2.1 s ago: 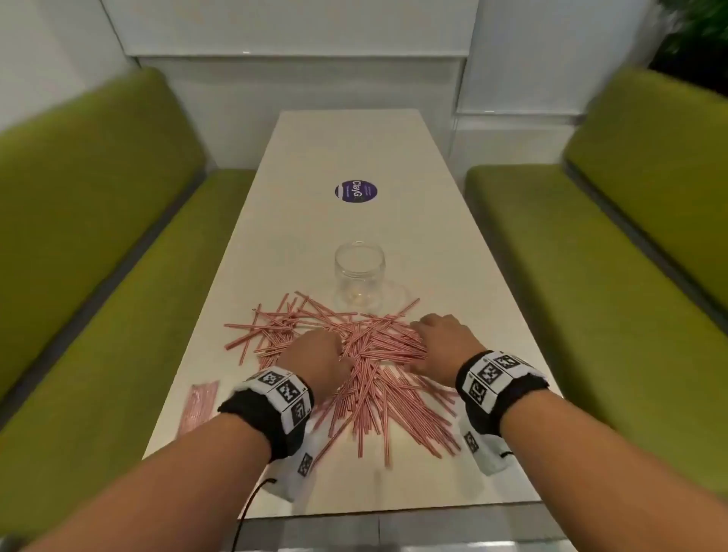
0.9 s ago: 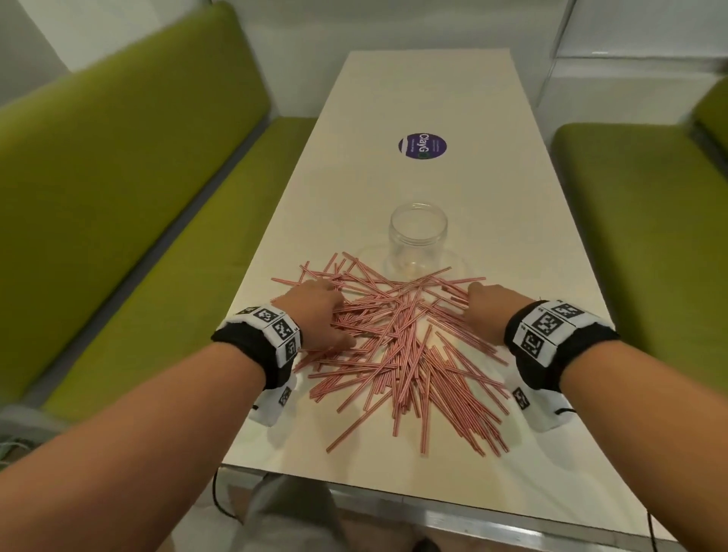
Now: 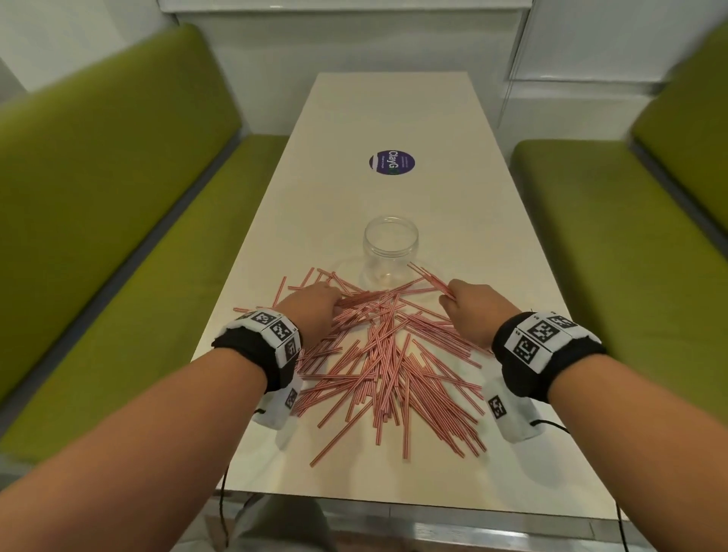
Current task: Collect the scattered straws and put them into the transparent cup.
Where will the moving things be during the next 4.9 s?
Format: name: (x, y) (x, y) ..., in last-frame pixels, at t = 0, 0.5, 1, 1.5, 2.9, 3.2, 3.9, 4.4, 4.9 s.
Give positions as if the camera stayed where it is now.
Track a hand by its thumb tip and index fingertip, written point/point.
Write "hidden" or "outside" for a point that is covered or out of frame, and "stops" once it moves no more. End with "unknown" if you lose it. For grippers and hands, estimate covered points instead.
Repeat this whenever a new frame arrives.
bunch of red striped straws: (438, 283) (454, 196) (404, 179) (388, 241) hidden hidden hidden hidden hidden
bunch of red striped straws: (345, 300) (340, 255) (322, 248) (317, 238) (392, 215) (392, 245) hidden hidden hidden
left hand: (341, 304)/(336, 308) (343, 266)/(343, 284) (337, 252)/(321, 277) (337, 232)/(322, 264) (414, 177)/(406, 205) (414, 192)/(411, 209) (412, 381)/(379, 379) (378, 364)/(373, 378) (336, 355)/(343, 346)
right hand: (442, 293)/(449, 303) (440, 184)/(442, 209) (392, 168)/(389, 188) (378, 179)/(379, 193) (372, 256)/(396, 221) (375, 257)/(396, 224) (421, 394)/(444, 357) (431, 381)/(439, 370) (444, 367)/(440, 367)

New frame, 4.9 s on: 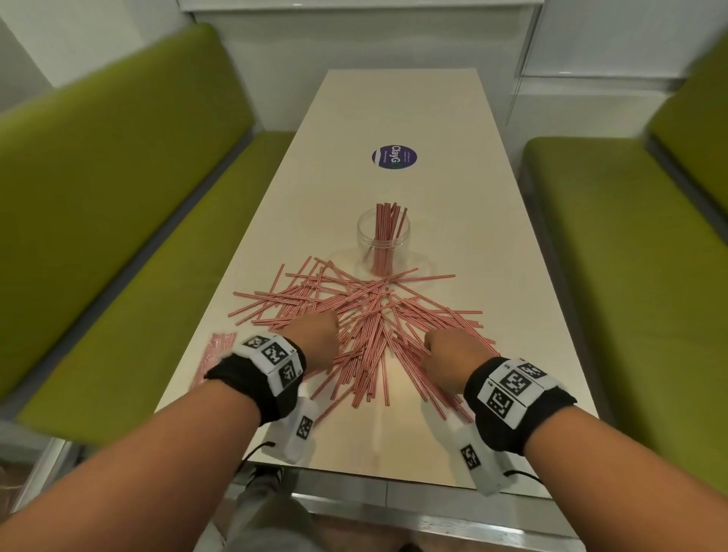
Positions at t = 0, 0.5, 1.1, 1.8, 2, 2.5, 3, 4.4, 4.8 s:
bunch of red striped straws: (419, 345) (414, 345) (423, 343) (425, 314) (432, 313) (450, 285) (448, 240) (400, 219) (415, 202)
bunch of red striped straws: hidden hidden (349, 313) (352, 302) (348, 297) (338, 270) (345, 153) hidden hidden
left hand: (325, 336)/(333, 330) (355, 344)/(341, 347) (348, 321)/(344, 326) (350, 307)/(348, 311) (345, 300)/(343, 308) (348, 267)/(353, 280) (353, 123)/(357, 150) (377, 237)/(406, 243) (370, 222)/(390, 252)
right hand: (429, 352)/(427, 353) (427, 351)/(426, 352) (436, 350)/(441, 369) (442, 319)/(441, 316) (446, 324)/(448, 316) (443, 294)/(445, 310) (435, 233)/(437, 257) (369, 209)/(370, 219) (400, 176)/(404, 214)

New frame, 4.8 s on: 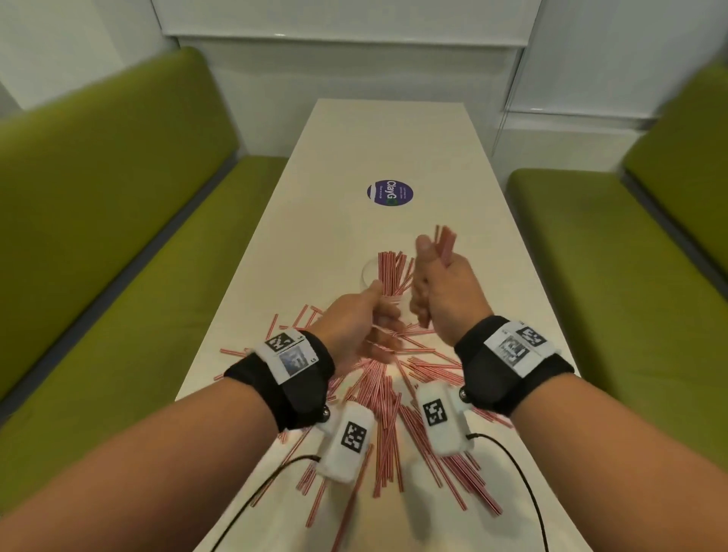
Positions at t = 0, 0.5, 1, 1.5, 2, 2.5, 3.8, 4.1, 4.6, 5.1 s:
bunch of red striped straws: (436, 267) (403, 244) (384, 271) hidden hidden hidden hidden hidden hidden hidden
bunch of red striped straws: hidden hidden hidden hidden hidden hidden (370, 367) (366, 364) (354, 354) (329, 351)
bunch of red striped straws: hidden hidden hidden (445, 386) (445, 386) (445, 386) (435, 383) (435, 378) (441, 369) (437, 351)
left hand: (381, 282)/(402, 314) (400, 309)/(374, 262) (400, 307)/(375, 262) (354, 367)/(328, 333) (362, 496)/(329, 457) (378, 408)/(345, 379) (353, 388)/(353, 389) (349, 381)/(349, 376) (340, 370)/(338, 372) (334, 355)/(324, 371)
right hand: (418, 238)/(424, 281) (399, 211)/(396, 240) (382, 224)/(376, 224) (449, 353)/(458, 338) (433, 426)/(446, 375) (425, 412)/(450, 361) (454, 389)/(456, 380) (463, 391)/(461, 371) (459, 379)/(451, 362) (439, 349)/(447, 366)

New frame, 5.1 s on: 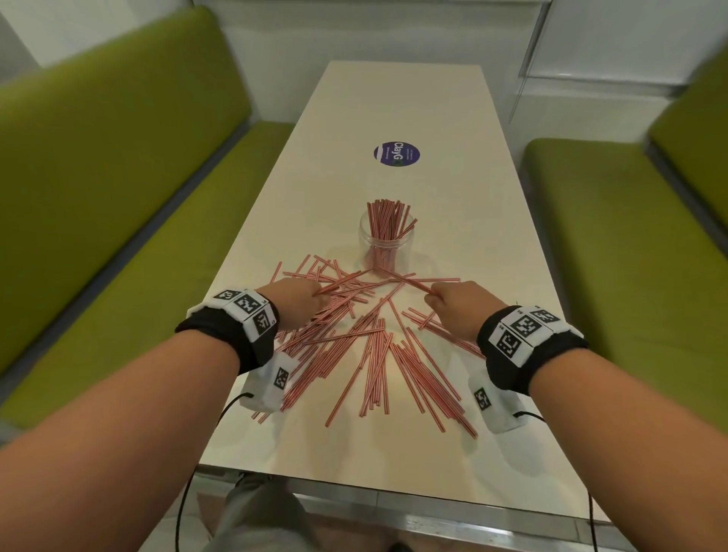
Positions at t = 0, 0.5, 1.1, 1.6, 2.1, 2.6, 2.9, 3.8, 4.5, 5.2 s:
bunch of red striped straws: (325, 289) (333, 180) (383, 159) (385, 179) (380, 181) hidden hidden hidden hidden hidden
bunch of red striped straws: (424, 288) (431, 237) (439, 214) (438, 216) (439, 217) (451, 183) (421, 173) (397, 183) hidden hidden
left hand: (330, 292)/(321, 307) (357, 164)/(344, 192) (403, 151)/(395, 179) (394, 162)/(404, 185) (389, 171)/(400, 173) (375, 205)/(398, 226) (383, 219)/(429, 235) (386, 246)/(370, 208) (368, 256)/(349, 210) (393, 364)/(368, 358)
right hand: (429, 291)/(437, 308) (421, 233)/(430, 267) (433, 219)/(433, 253) (426, 222)/(431, 252) (426, 222)/(429, 253) (439, 182)/(442, 213) (404, 173)/(405, 214) (397, 174)/(394, 185) (383, 177)/(384, 175) (426, 363)/(432, 364)

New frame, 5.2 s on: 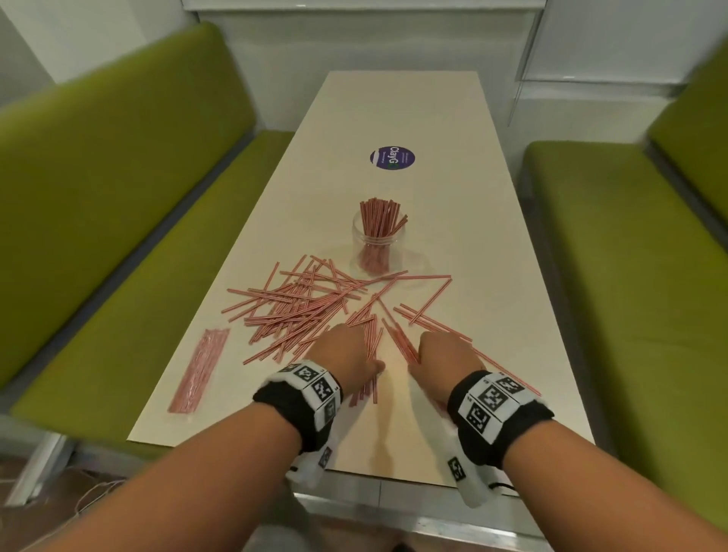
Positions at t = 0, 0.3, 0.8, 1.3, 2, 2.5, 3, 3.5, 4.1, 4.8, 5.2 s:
bunch of red striped straws: (369, 353) (366, 334) (362, 320) (353, 301) (336, 235) (370, 170) hidden hidden hidden hidden hidden
bunch of red striped straws: (407, 347) (408, 341) (406, 338) (422, 319) (421, 258) (425, 223) (423, 223) (391, 157) (401, 178) (353, 200) hidden
left hand: (382, 357)/(359, 351) (361, 347)/(353, 354) (354, 338)/(356, 332) (349, 312)/(347, 320) (338, 219)/(343, 236) (379, 169)/(384, 177) (385, 174)/(393, 172) (370, 222)/(408, 245) (348, 218)/(361, 238) (379, 237)/(372, 215) (334, 243)/(322, 213)
right hand: (415, 356)/(421, 357) (427, 359)/(425, 356) (424, 355)/(421, 346) (420, 326)/(419, 337) (417, 248)/(414, 270) (424, 218)/(422, 243) (421, 218)/(420, 241) (391, 162)/(382, 195) (402, 167)/(397, 184) (366, 179)/(357, 175) (373, 174)/(368, 170)

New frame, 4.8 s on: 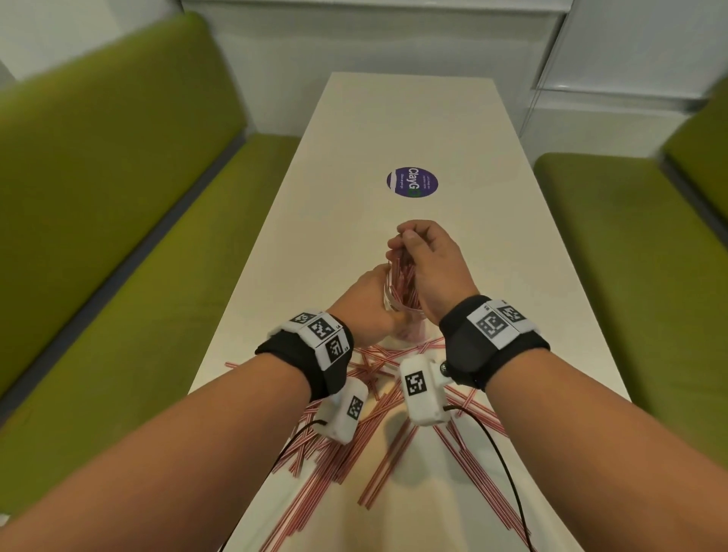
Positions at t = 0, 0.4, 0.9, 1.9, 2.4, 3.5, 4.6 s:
bunch of red striped straws: hidden (495, 503) (512, 527) (512, 455) (490, 434) stops
bunch of red striped straws: hidden hidden (332, 463) (335, 439) (372, 413) (319, 423) (364, 409)
left hand: (426, 310)/(412, 276) (366, 316)/(348, 271) (335, 478)/(302, 498) (320, 450)/(325, 428) (387, 428)/(369, 408) (282, 456)/(292, 425) (373, 431)/(373, 408)
right hand: (407, 234)/(398, 231) (429, 241)/(426, 239) (475, 487)/(498, 460) (511, 430)/(510, 421) (495, 426)/(494, 417) (497, 421)/(489, 412) (492, 420)/(489, 415)

